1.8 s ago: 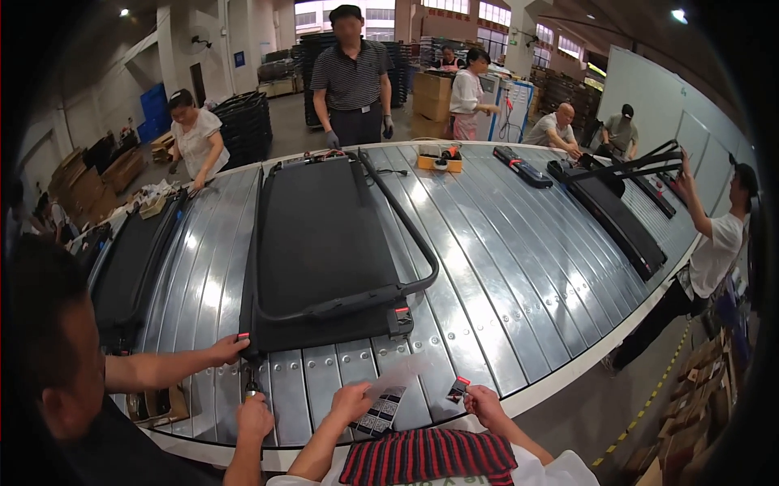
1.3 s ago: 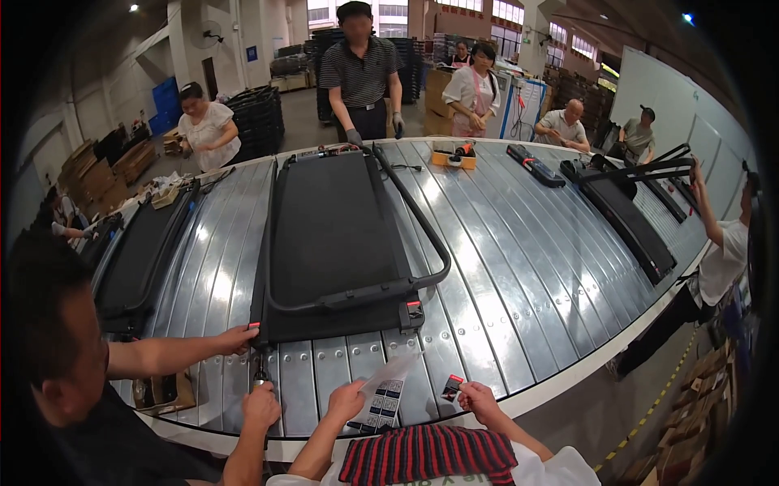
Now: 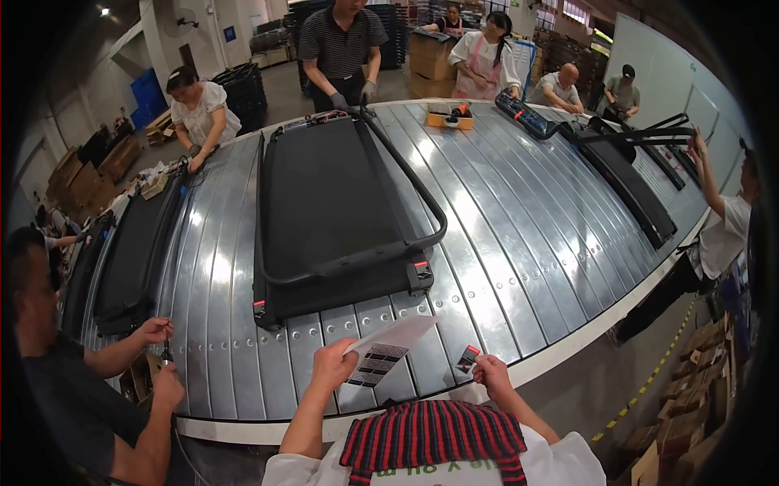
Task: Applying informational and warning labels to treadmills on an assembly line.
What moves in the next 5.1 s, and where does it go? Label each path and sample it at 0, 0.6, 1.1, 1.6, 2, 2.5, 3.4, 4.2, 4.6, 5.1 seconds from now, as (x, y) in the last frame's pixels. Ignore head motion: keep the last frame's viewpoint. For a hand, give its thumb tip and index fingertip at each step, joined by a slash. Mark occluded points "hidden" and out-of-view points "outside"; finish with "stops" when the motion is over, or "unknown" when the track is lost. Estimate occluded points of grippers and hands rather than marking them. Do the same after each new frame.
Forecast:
red and black warning sticker: (469, 358) (453, 361) (448, 361) (438, 372) (440, 381) (419, 366) (430, 387) (438, 395) (452, 412) (487, 360)
sheet of QR code labels: (383, 355) (379, 363) (336, 418) (349, 439) (327, 449) (328, 461) (336, 471) (271, 447) (284, 467) outside
blank white backing strip: (396, 332) (384, 340) (410, 378) hidden hidden hidden hidden hidden hidden hidden
left hand: (353, 353)/(356, 344) (347, 363)/(349, 353) (346, 385)/(343, 374) (310, 409)/(308, 393) (287, 425)/(290, 413) (286, 450)/(282, 432) (298, 466)/(294, 451) (236, 435)/(239, 424) (236, 437)/(244, 428) outside/(351, 481)
right hand: (478, 358)/(478, 363) (462, 361)/(461, 366) (456, 365)/(454, 370) (446, 373)/(446, 378) (447, 383)/(447, 387) (428, 368)/(427, 371) (439, 389)/(439, 392) (443, 401)/(446, 401) (454, 420)/(458, 419) (490, 370)/(493, 370)

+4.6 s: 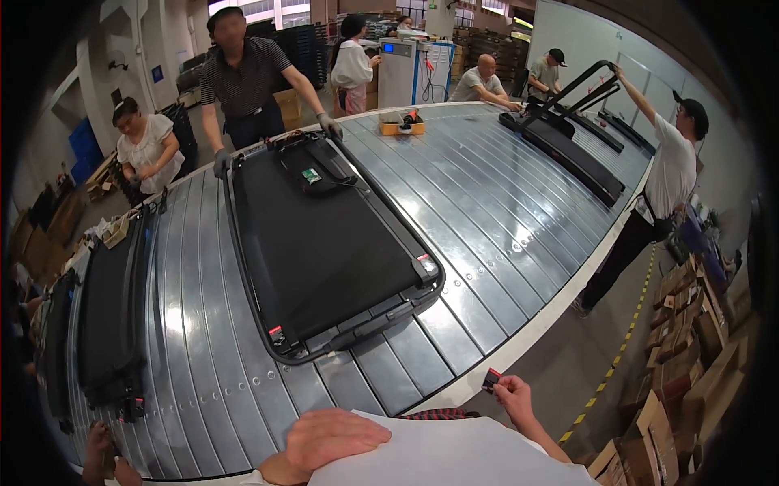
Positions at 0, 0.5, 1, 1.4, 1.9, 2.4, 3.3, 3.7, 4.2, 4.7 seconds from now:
red and black warning sticker: (492, 380) (512, 322) (534, 297) (499, 293) (470, 284) (431, 244) (416, 247) (416, 246) (417, 240) (415, 240)
sheet of QR code labels: (438, 456) (550, 413) (594, 364) (529, 374) (446, 363) (433, 294) (415, 291) stops
blank white backing strip: hidden hidden hidden hidden (474, 309) (451, 287) (436, 271) stops
left hand: (367, 457)/(372, 443) (512, 437)/(500, 433) (557, 386)/(547, 377) (477, 384)/(480, 372) (401, 341)/(399, 324) (405, 298)/(411, 291) (405, 275)/(408, 272) stops
right hand: (496, 386)/(498, 385) (516, 330)/(518, 330) (537, 307)/(539, 304) (507, 300)/(510, 298) (479, 284)/(480, 288) (437, 243)/(440, 247) (418, 245)/(423, 246) (418, 244)/(422, 245) (418, 242)/(421, 244) (414, 246)/(418, 227)

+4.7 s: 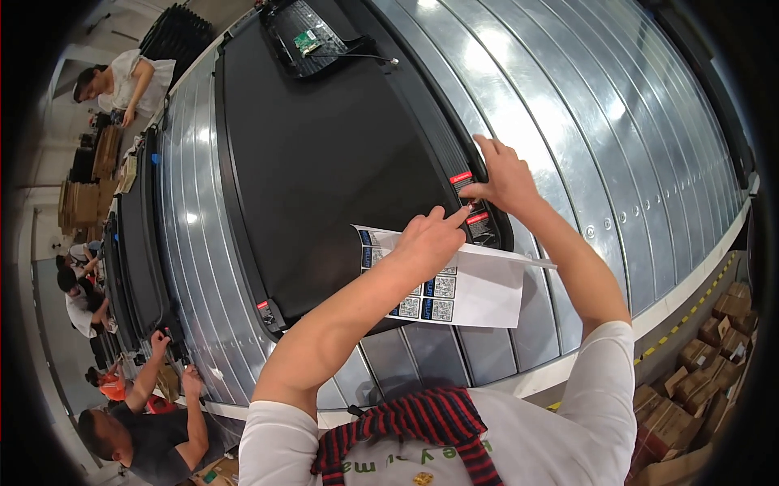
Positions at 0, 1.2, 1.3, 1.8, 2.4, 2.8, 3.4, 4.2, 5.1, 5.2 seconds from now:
sheet of QR code labels: (441, 286) (228, 407) (221, 411) (224, 395) (220, 391) (245, 396) (262, 408) (292, 393) (284, 380) (283, 379)
blank white backing strip: (493, 254) (197, 410) (196, 417) (213, 389) (223, 393) (225, 387) (245, 389) (306, 395) (306, 380) (304, 376)
blue and white QR code sticker: hidden hidden hidden hidden hidden (248, 415) (245, 438) (260, 431) (278, 273) (280, 269)
left hand: (439, 245)/(445, 245) (218, 429)/(214, 403) (211, 433)/(208, 409) (235, 411)/(240, 393) (234, 412)/(237, 395) (239, 406)/(232, 384) (268, 414)/(262, 402) (294, 397)/(294, 392) (283, 378)/(286, 374) (282, 374)/(284, 372)
right hand: (467, 189)/(481, 151) (282, 419)/(282, 415) (262, 406)/(252, 402) (256, 420)/(242, 410) (250, 405)/(252, 404) (253, 421)/(256, 419) (254, 440)/(245, 441) (266, 433)/(263, 432) (282, 271)/(285, 273) (284, 268)/(287, 270)

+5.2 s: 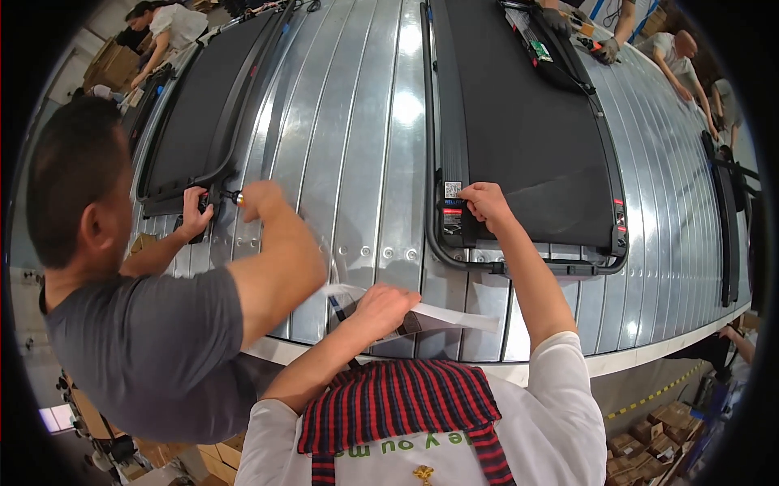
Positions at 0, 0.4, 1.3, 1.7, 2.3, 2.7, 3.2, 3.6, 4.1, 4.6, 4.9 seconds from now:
sheet of QR code labels: (402, 312) (405, 304) (402, 284) (412, 262) (415, 268) (373, 319) (398, 289) (409, 276) (408, 266) (411, 259) (409, 258)
blank white backing strip: (441, 313) (444, 295) (439, 269) (441, 253) (436, 243) (400, 299) (424, 268) (436, 257) (437, 250) (441, 244) (440, 242)
left hand: (403, 306)/(408, 304) (408, 286)/(413, 285) (401, 262)/(408, 259) (416, 243)/(424, 239) (418, 239)/(424, 236) (373, 294)/(377, 289) (395, 262)/(397, 260) (407, 246)/(410, 245) (407, 235)/(411, 234) (417, 228)/(420, 229) (419, 228)/(425, 229)

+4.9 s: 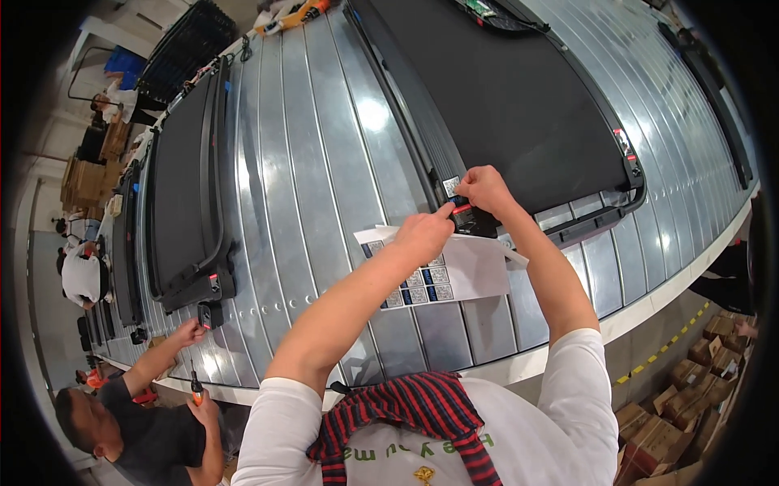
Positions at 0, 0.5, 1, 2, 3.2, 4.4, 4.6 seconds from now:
sheet of QR code labels: (435, 270) (406, 311) (428, 278) (431, 279) (242, 337) (265, 390) (267, 392)
blank white backing strip: (460, 242) (424, 281) (453, 247) (456, 247) (233, 346) (285, 412) (325, 458)
left hand: (434, 237)/(440, 234) (408, 285)/(406, 283) (433, 245)/(436, 243) (436, 241)/(438, 241) (235, 371)/(238, 356) (283, 428)/(287, 427) (317, 461)/(321, 461)
right hand: (459, 190)/(465, 192) (461, 186)/(466, 184) (459, 188)/(467, 187) (462, 189)/(469, 189) (431, 224)/(446, 194) (262, 386)/(266, 378) (267, 391)/(274, 380)

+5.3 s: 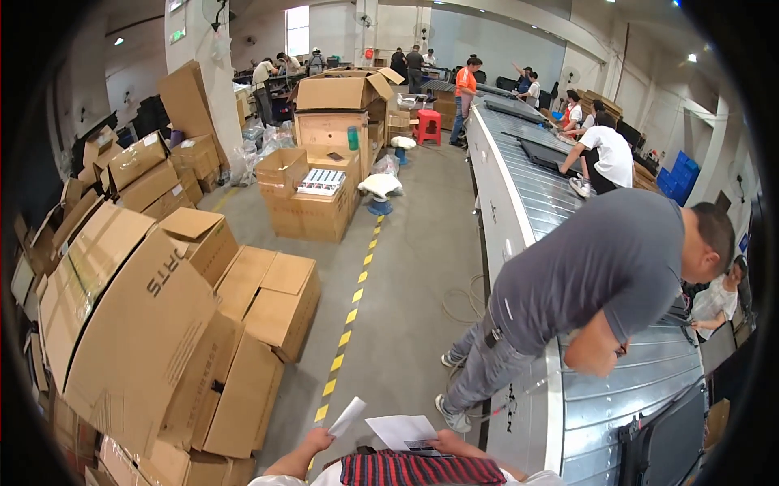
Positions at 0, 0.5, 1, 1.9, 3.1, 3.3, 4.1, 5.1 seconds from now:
sheet of QR code labels: (405, 434) (380, 313) (424, 298) (405, 197) (414, 210) (409, 203) (384, 159) (444, 146)
blank white backing strip: (346, 418) (328, 375) (304, 275) (297, 165) (282, 179) (282, 179) hidden hidden
strip of red and black warning labels: (316, 191) (316, 191) (316, 191) (316, 191) (313, 199) (313, 200) (393, 162) (452, 154)
left hand: (335, 439)/(329, 438) (323, 388)/(317, 390) (301, 275)/(297, 278) (292, 162)/(293, 162) (330, 202)/(325, 199) (324, 201)/(322, 203) (368, 154)/(369, 153) (424, 151)/(438, 150)
right hand: (426, 443)/(426, 439) (393, 311)/(398, 314) (425, 301)/(429, 305) (407, 198)/(410, 203) (414, 207)/(418, 211) (408, 201)/(411, 206) (384, 162)/(384, 166) (430, 150)/(434, 150)

